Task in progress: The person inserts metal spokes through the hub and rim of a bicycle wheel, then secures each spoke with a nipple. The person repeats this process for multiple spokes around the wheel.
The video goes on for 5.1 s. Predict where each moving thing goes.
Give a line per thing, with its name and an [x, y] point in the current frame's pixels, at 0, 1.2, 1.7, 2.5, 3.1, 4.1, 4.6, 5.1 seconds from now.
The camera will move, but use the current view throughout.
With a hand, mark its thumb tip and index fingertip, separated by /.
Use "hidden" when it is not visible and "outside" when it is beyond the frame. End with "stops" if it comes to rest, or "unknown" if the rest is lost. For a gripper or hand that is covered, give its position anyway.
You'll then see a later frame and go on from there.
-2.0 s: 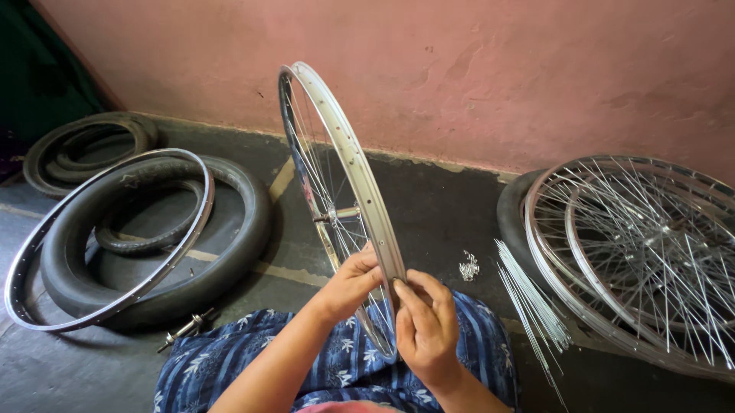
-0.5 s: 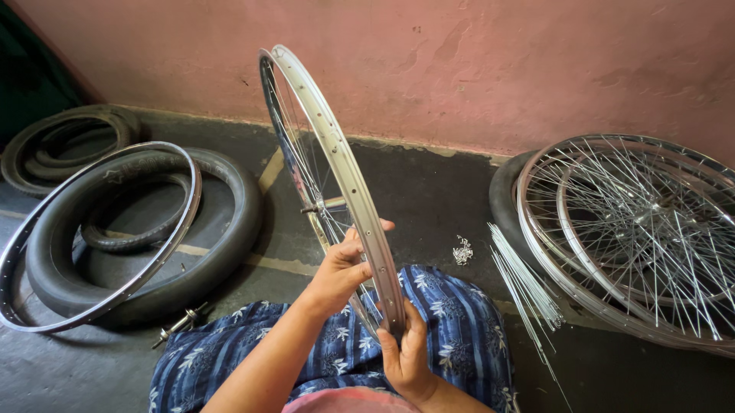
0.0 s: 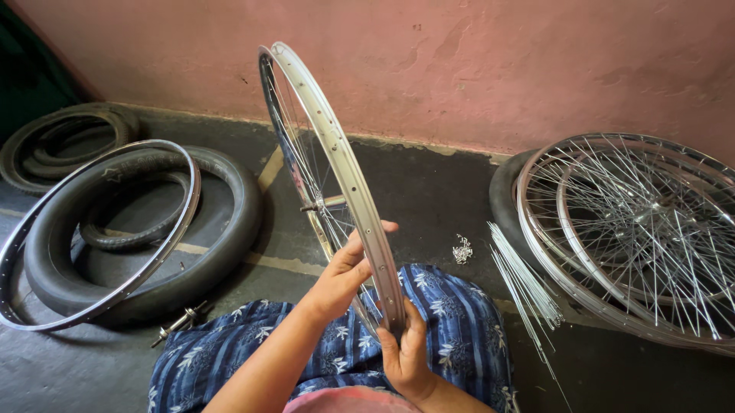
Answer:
partly laced bicycle wheel: [333, 201] [310, 190] [292, 196] [273, 187] [273, 187] [287, 172] [295, 164] [299, 165]
metal spoke: [551, 373] [551, 373] [551, 373] [543, 343] [565, 335] [445, 159] [449, 148] [447, 152]
left hand: [378, 258]/[392, 235] [302, 246]/[299, 212] [288, 266]/[250, 223] [235, 305]/[212, 242] [237, 302]/[214, 244] [239, 266]/[218, 210] [249, 250]/[227, 192] [251, 256]/[234, 198]
right hand: [382, 333]/[404, 302] [328, 324]/[336, 288] [282, 364]/[285, 351] [528, 342]/[545, 343] [559, 330]/[567, 333] [452, 182]/[439, 182] [427, 186]/[414, 187] [430, 189]/[418, 189]

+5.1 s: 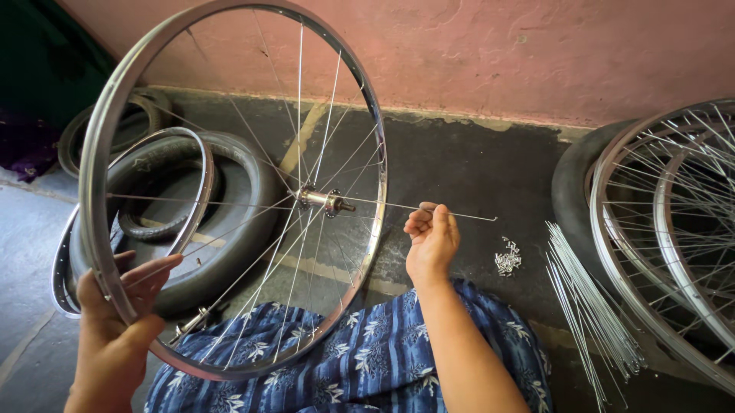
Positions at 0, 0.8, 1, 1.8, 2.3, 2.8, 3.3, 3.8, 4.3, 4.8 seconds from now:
partly laced bicycle wheel: [239, 192] [271, 201] [273, 201] [266, 203] [264, 204] [260, 204] [257, 205] [269, 209] [283, 209] [281, 209]
metal spoke: [413, 209] [348, 201] [351, 206] [270, 193] [241, 146] [246, 129] [245, 190] [198, 240] [225, 246] [235, 274]
left hand: [159, 327]/[127, 255] [178, 224]/[196, 210] [252, 191]/[254, 181] [188, 177]/[197, 181] [256, 103]/[204, 118] [234, 82]/[243, 78] [192, 186]/[214, 191] [183, 298]/[184, 221] [211, 322]/[215, 279] [213, 333]/[228, 297]
right hand: [444, 207]/[427, 206] [371, 209]/[363, 198] [371, 212]/[363, 204] [363, 214]/[359, 199] [359, 220]/[353, 199] [355, 219]/[350, 198] [354, 219]/[352, 200] [349, 217]/[343, 213] [363, 213]/[357, 215] [358, 218]/[352, 219]

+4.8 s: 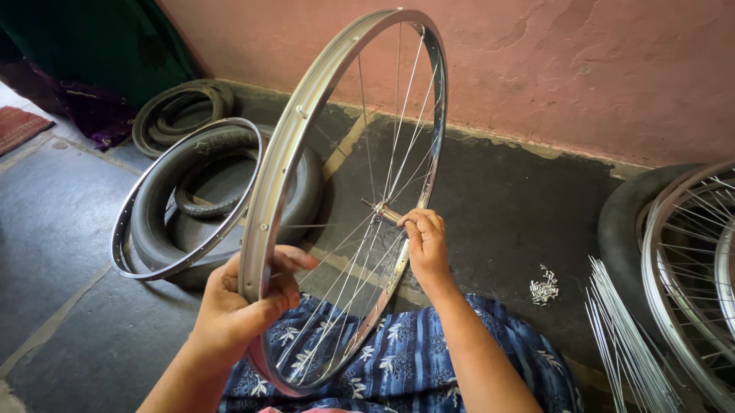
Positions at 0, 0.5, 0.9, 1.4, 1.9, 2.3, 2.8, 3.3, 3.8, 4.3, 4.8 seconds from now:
partly laced bicycle wheel: [343, 204] [317, 197] [312, 187] [306, 186] [296, 219] [338, 257] [343, 261] [305, 264] [295, 269] [310, 266] [286, 281]
small spoke nipple: hidden hidden hidden hidden hidden hidden hidden hidden hidden outside [309, 379]
left hand: [280, 306]/[295, 276] [246, 330]/[241, 311] [243, 320]/[232, 310] [241, 311]/[230, 295] [276, 311]/[278, 294] [324, 370]/[354, 346] [351, 366]/[367, 358] [338, 344]/[352, 335] [326, 349]/[343, 347] [346, 335]/[359, 332] [344, 339]/[358, 333]
right hand: [407, 224]/[401, 224] [462, 208]/[462, 197] [543, 258]/[544, 256] [533, 260]/[536, 256] [460, 264]/[459, 256] outside outside outside outside outside [326, 396]/[308, 386]

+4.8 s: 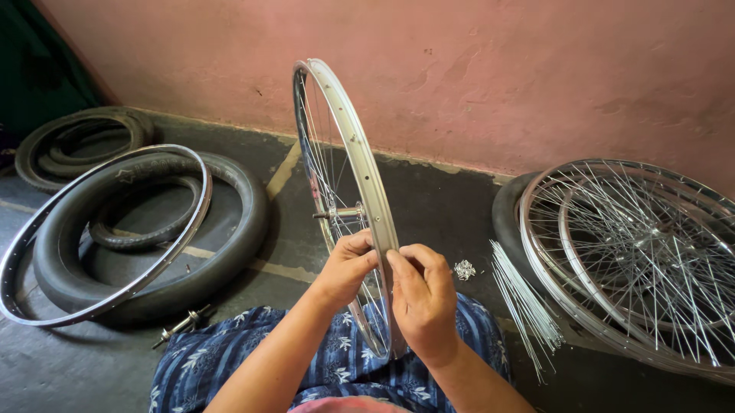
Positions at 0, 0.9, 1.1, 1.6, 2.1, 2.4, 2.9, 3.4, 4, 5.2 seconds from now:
partly laced bicycle wheel: [348, 211] [349, 212] [348, 213] [346, 213] [344, 213] [343, 213] [343, 214] [344, 214] [353, 206] [361, 200]
small spoke nipple: [387, 254] [383, 261] [381, 259] [380, 261] [377, 260] [375, 264] [376, 262] [376, 266] hidden hidden
left hand: [383, 253]/[390, 250] [379, 256]/[390, 252] [377, 257]/[392, 251] [376, 257]/[379, 253] [374, 257]/[389, 253] [373, 256]/[387, 250] [374, 256]/[388, 256] [374, 260]/[382, 256] [385, 252]/[395, 246] [391, 309]/[407, 267]
right hand: [395, 266]/[392, 251] [397, 280]/[384, 260] [392, 273]/[385, 259] [387, 269]/[385, 254] [385, 278]/[378, 259] [380, 272]/[379, 259] [385, 280]/[379, 263] [392, 274]/[400, 259] [393, 238]/[392, 230] [371, 250]/[366, 236]

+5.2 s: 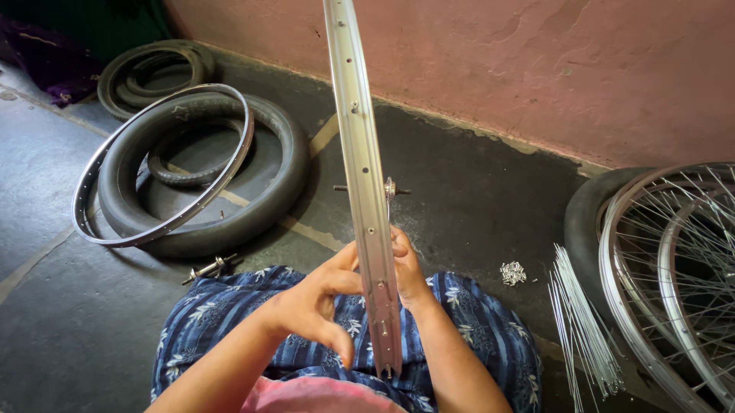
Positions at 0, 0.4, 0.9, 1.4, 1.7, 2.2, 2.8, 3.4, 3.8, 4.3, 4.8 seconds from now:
partly laced bicycle wheel: [365, 189] [367, 188] [369, 188] [321, 165] [321, 164] [311, 175] [262, 172] [276, 166] [271, 156] [276, 148] [278, 145]
metal spoke: hidden hidden hidden hidden hidden hidden hidden [557, 328] [472, 188] [436, 203] [430, 203]
left hand: [343, 368]/[386, 306] [378, 354]/[393, 308] [393, 334]/[399, 298] [312, 261]/[294, 227] [288, 284]/[262, 257] [244, 273]/[199, 217] [178, 293]/[175, 222] [185, 268]/[181, 204] [181, 243]/[168, 190] [191, 241]/[177, 185] [194, 244]/[181, 185]
right hand: [378, 247]/[379, 226] [379, 248]/[382, 224] [379, 253]/[382, 223] [366, 260]/[366, 240] [413, 250]/[415, 232] [531, 351]/[553, 350] [555, 376]/[559, 368] [543, 317]/[558, 303] [467, 204]/[470, 197] [469, 212]/[450, 208] [459, 209]/[440, 205]

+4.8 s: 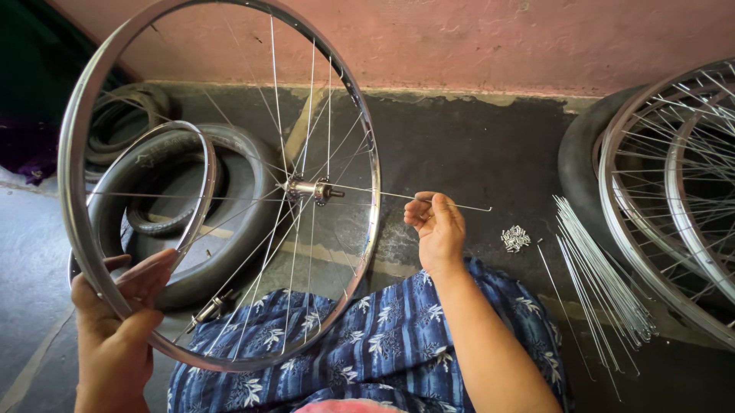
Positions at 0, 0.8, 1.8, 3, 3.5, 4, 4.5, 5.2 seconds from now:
partly laced bicycle wheel: [222, 184] [229, 185] [244, 187] [254, 186] [253, 187] [255, 179] [281, 177] [282, 183]
metal spoke: [409, 197] [382, 197] [354, 189] [264, 132] [267, 132] [251, 183] [260, 181] [246, 223]
left hand: [156, 318]/[121, 260] [170, 318]/[136, 266] [275, 173]/[281, 168] [250, 65]/[198, 66] [208, 68]/[223, 54] [76, 174]/[206, 198] [179, 232]/[215, 170] [197, 287]/[207, 225]
right hand: [441, 196]/[421, 196] [409, 195]/[398, 197] [358, 191]/[353, 184] [354, 194]/[345, 186] [353, 194]/[344, 185] [358, 198]/[353, 190] [358, 205]/[337, 183] [353, 218]/[332, 191]

